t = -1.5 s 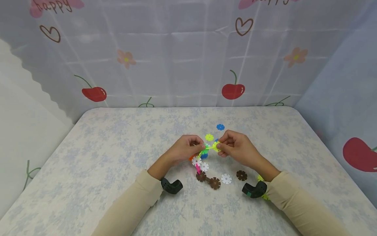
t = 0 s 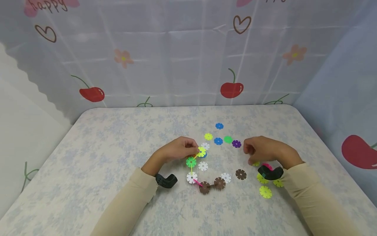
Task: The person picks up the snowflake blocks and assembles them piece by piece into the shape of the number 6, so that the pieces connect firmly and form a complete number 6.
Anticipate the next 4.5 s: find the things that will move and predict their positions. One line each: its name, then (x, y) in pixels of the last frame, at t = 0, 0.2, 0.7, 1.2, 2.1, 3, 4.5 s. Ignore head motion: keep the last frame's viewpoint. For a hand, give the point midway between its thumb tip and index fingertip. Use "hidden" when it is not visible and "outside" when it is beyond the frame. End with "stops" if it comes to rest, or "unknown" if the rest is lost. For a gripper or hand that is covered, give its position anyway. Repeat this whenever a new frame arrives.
yellow snowflake block: (256, 163) (256, 163) (253, 160) (254, 157) (229, 149) (209, 151) (205, 152)
right hand: (250, 160) (255, 160) (254, 162) (255, 160) (233, 148) (214, 152) (236, 155)

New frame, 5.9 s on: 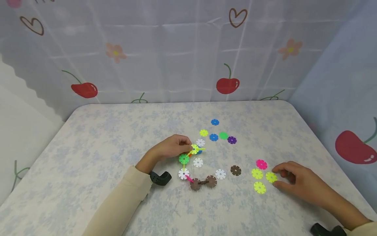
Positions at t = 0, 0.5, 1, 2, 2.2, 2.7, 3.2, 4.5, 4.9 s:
multicolored snowflake block chain: (184, 174) (184, 174) (183, 173) (183, 174) (183, 173) (183, 175) (183, 176) (178, 172) (176, 174)
yellow snowflake block: (195, 149) (194, 149) (194, 149) (194, 149) (194, 149) (192, 150) (191, 150) (183, 158) (179, 159)
yellow snowflake block: (201, 149) (201, 149) (201, 149) (200, 149) (201, 148) (199, 149) (198, 149) (190, 155) (186, 155)
yellow snowflake block: (271, 177) (266, 179) (267, 179) (211, 147) (207, 147) (205, 148) (204, 148) (196, 151) (191, 152)
right hand: (275, 180) (269, 180) (269, 180) (215, 146) (211, 146) (209, 148) (208, 149) (208, 151) (232, 166)

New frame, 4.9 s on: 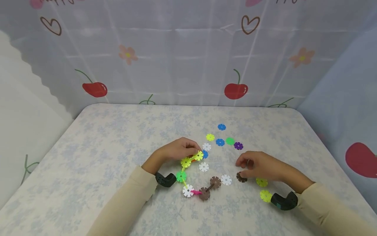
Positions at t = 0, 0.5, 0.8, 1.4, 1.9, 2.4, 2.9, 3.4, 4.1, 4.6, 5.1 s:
brown snowflake block: (242, 177) (242, 177) (242, 177) (239, 173) (212, 156) (206, 154) (205, 155) (206, 156) (201, 156) stops
left hand: (201, 153) (201, 152) (200, 152) (199, 152) (198, 152) (198, 151) (198, 151) (198, 152) (194, 153) stops
right hand: (239, 171) (244, 178) (243, 179) (244, 172) (220, 157) (212, 155) (211, 158) (212, 159) (214, 163) (229, 180) (229, 180)

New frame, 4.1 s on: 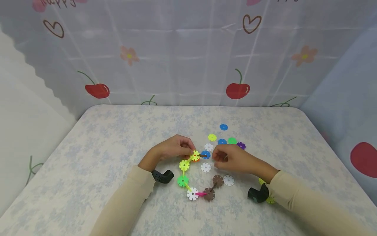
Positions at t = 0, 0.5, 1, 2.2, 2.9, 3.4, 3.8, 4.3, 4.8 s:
white snowflake block: (229, 180) (229, 180) (228, 180) (230, 178) (217, 157) (209, 155) (207, 157) stops
right hand: (216, 164) (232, 181) (231, 180) (233, 176) (223, 156) (215, 154) (213, 156) stops

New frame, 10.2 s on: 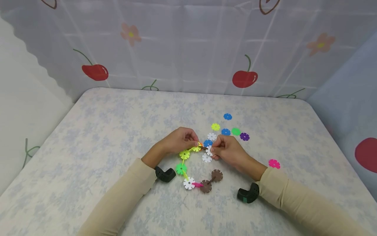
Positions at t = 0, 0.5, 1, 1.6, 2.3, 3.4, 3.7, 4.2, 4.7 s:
multicolored snowflake block chain: (181, 169) (180, 171) (178, 180) (177, 182) (177, 181) (178, 181) (177, 181) (176, 179) (184, 184)
yellow snowflake block: (185, 154) (184, 156) (176, 164) (174, 165) (175, 165) (175, 164) (174, 165) (173, 163) (178, 168)
yellow snowflake block: (190, 150) (190, 151) (180, 158) (177, 159) (178, 159) (178, 158) (177, 158) (177, 156) (180, 161)
yellow snowflake block: (197, 147) (196, 148) (186, 153) (182, 153) stops
brown snowflake block: (204, 148) (203, 149) (197, 150) (189, 150) stops
white snowflake block: (209, 151) (208, 151) (200, 149) (197, 149) stops
white snowflake block: (207, 158) (207, 158) (207, 158) (207, 158) (208, 153) (204, 152) (204, 151) (203, 148) (202, 148)
right hand: (213, 150) (213, 149) (205, 148) (209, 159) (213, 152) (211, 155) (210, 156) (209, 154) (208, 151)

